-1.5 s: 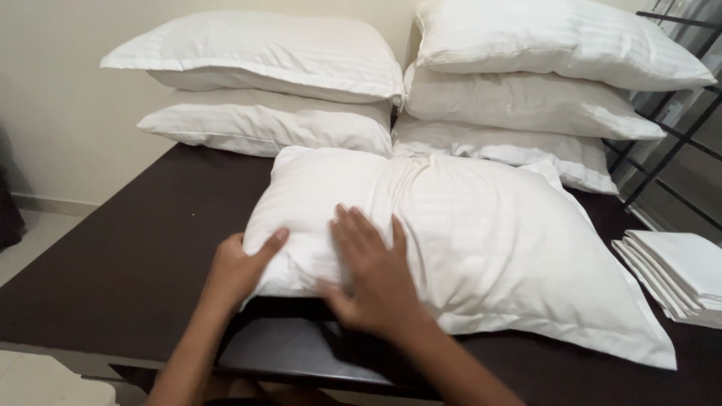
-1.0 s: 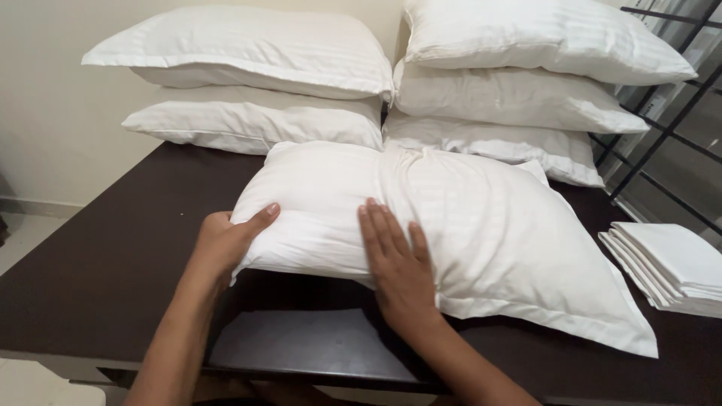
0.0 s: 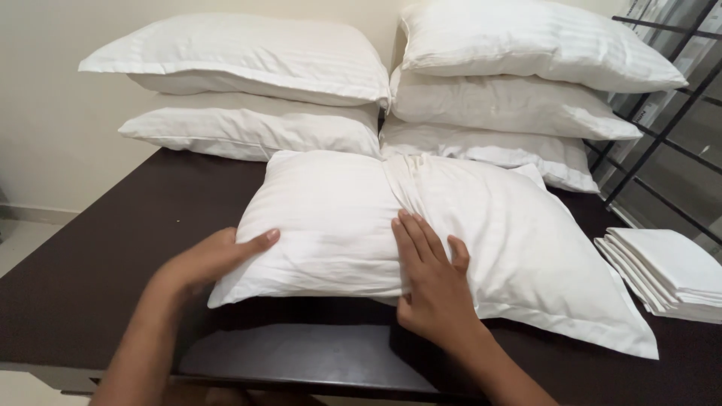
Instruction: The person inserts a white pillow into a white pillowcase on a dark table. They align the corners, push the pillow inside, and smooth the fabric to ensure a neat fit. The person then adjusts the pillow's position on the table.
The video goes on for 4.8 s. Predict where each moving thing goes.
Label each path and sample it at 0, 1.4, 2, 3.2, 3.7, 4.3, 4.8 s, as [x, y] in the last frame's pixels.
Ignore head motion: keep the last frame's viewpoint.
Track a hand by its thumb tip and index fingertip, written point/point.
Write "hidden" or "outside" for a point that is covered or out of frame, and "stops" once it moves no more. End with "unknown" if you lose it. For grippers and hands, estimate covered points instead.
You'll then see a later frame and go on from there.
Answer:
white striped pillow: [370, 229] [372, 263] [376, 264] [375, 253] [370, 249] [375, 242] [374, 235]
white pillowcase: [519, 246] [541, 262] [546, 256] [529, 264] stops
left hand: [275, 236]/[262, 248] [291, 191]/[290, 192] [294, 189]/[291, 193] [292, 185]/[288, 195] [266, 193]/[262, 213] [268, 244]/[251, 282] [263, 243]/[249, 274]
right hand: [411, 291]/[399, 221] [390, 197]/[392, 198] [404, 199]/[410, 198] [396, 262]/[404, 210] [398, 248]/[404, 205] [371, 301]/[388, 240] [424, 290]/[398, 239]

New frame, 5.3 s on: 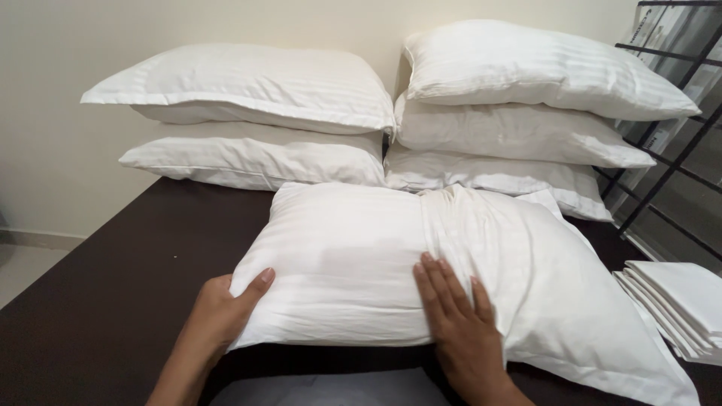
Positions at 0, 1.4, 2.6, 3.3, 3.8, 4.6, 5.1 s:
white striped pillow: [381, 264] [376, 264] [381, 276] [387, 275] [386, 278] [378, 270] [376, 256]
white pillowcase: [547, 291] [550, 275] [544, 261] [546, 257] [513, 281] [549, 276] [541, 273]
left hand: [273, 274]/[251, 303] [308, 210]/[269, 215] [297, 195]/[279, 215] [297, 192]/[274, 211] [296, 195]/[274, 215] [289, 192]/[267, 206] [260, 239]/[243, 269]
right hand: [448, 321]/[421, 265] [417, 237]/[415, 207] [398, 219]/[398, 215] [427, 209]/[423, 209] [447, 206]/[437, 206] [437, 253]/[448, 213] [428, 237]/[440, 205]

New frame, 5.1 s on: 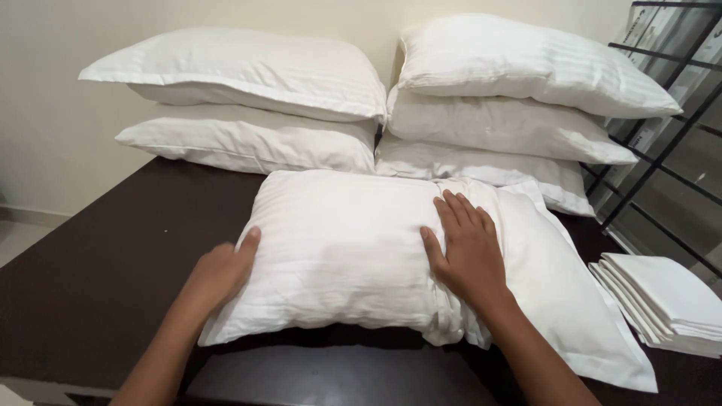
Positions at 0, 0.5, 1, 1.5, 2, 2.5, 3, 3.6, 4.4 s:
white striped pillow: [372, 250] [374, 246] [375, 244] [376, 242] [376, 239] [370, 246] [371, 257] [371, 264] [376, 266]
white pillowcase: [537, 271] [539, 275] [545, 279] [550, 273] [555, 267] [553, 261] [520, 269] [529, 249] [536, 246]
left hand: [254, 230]/[238, 260] [267, 251]/[238, 281] [259, 243]/[244, 270] [260, 243]/[247, 268] [261, 244]/[245, 266] [308, 194]/[269, 198] [291, 179]/[287, 186] [292, 179]/[270, 201] [295, 178]/[270, 198]
right hand: [425, 232]/[438, 200] [400, 324]/[417, 249] [455, 305]/[434, 248] [465, 309]/[455, 240] [483, 304]/[471, 244] [446, 218]/[441, 195] [419, 182]/[415, 182] [417, 197]/[409, 196] [434, 201]/[433, 197]

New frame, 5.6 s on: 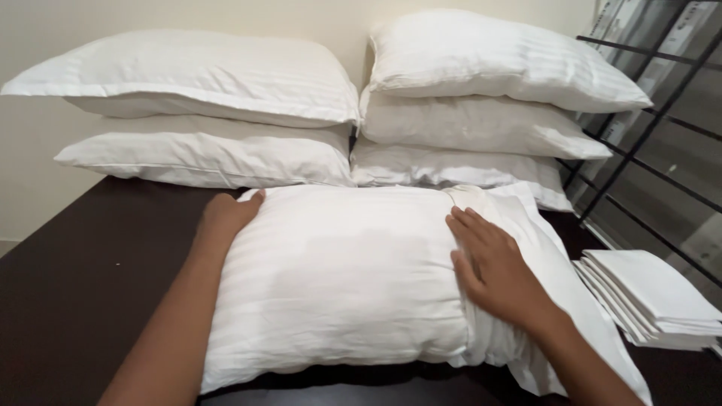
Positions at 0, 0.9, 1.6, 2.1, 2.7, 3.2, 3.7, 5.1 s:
white striped pillow: [361, 273] [387, 269] [392, 264] [394, 261] [397, 265] [384, 263] [366, 268] [360, 262]
white pillowcase: [535, 276] [566, 290] [563, 296] [572, 294] [582, 293] [550, 283] [507, 275] [498, 274]
left hand: [264, 195]/[235, 209] [424, 354]/[433, 269] [388, 296]/[410, 267] [385, 298]/[410, 270] [401, 334]/[411, 280] [399, 191]/[387, 189] [393, 188]/[374, 191] [403, 181]/[378, 187]
right hand: [456, 256]/[452, 218] [469, 254]/[463, 221] [457, 319]/[463, 256] [490, 318]/[491, 262] [508, 338]/[508, 273] [464, 211]/[459, 202] [430, 187]/[427, 191] [449, 191]/[458, 185]

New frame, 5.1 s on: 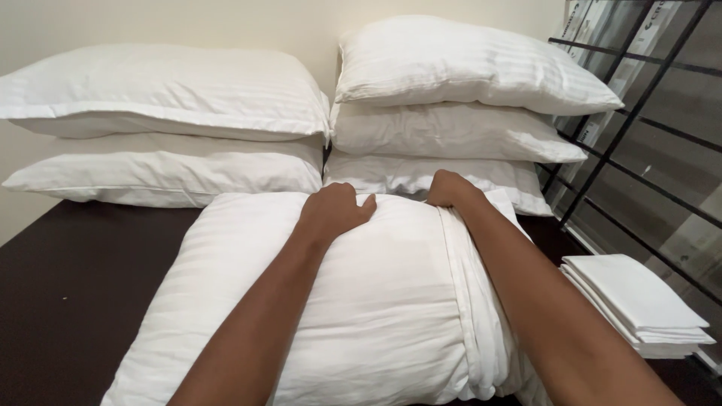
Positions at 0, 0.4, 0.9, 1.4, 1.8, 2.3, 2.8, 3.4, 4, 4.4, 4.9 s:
white striped pillow: [329, 293] [333, 296] [331, 295] [336, 295] [341, 293] [347, 310] [351, 296] [354, 294] [347, 304] [343, 279] [337, 278]
white pillowcase: [487, 295] [496, 301] [503, 305] [562, 320] [559, 320] [550, 314] [563, 324] [559, 304] [530, 326] [508, 289] [497, 286]
left hand: [374, 200]/[349, 207] [375, 202]/[350, 209] [373, 202]/[346, 205] [379, 202]/[354, 200] [418, 237]/[405, 237] outside/[436, 309] [398, 326]/[421, 299] [392, 327]/[417, 302] [409, 323]/[407, 305] [408, 189]/[400, 183] [406, 196]/[390, 196]
right hand: [430, 206]/[441, 198] [445, 213]/[464, 204] [445, 214]/[446, 212] [469, 288]/[474, 243] [468, 280]/[473, 241] [469, 268]/[467, 233] [449, 362]/[466, 300] [499, 357]/[496, 296] [482, 265]/[469, 239] [449, 205]/[436, 199] [435, 209]/[425, 199]

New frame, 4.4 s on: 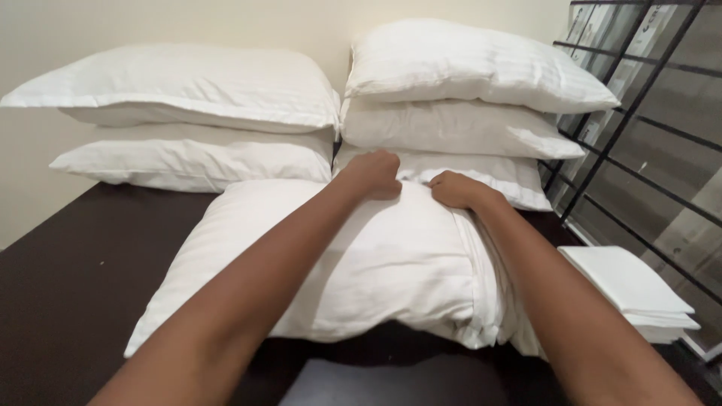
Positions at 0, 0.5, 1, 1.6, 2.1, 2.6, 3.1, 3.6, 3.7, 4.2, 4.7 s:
white pillowcase: [492, 273] [483, 271] [480, 277] [481, 282] [488, 283] [493, 287] [496, 290] [501, 293] [503, 294] [499, 304] [491, 292]
left hand: [396, 175]/[390, 170] [399, 186]/[385, 186] [405, 190]/[385, 191] [405, 185]/[384, 189] [406, 187]/[385, 189] [414, 188]/[386, 192] [410, 186]/[384, 189] [410, 186]/[383, 191] [411, 186]/[383, 191] [411, 188]/[385, 188] [459, 287]/[451, 243]
right hand: [437, 193]/[427, 189] [426, 198]/[418, 190] [427, 200]/[425, 197] [438, 198]/[441, 196] [440, 198]/[435, 199] [451, 204]/[446, 203] [453, 205]/[451, 200] [468, 213]/[460, 207] [470, 213]/[461, 206] [475, 232]/[477, 213] [476, 214]/[469, 202]

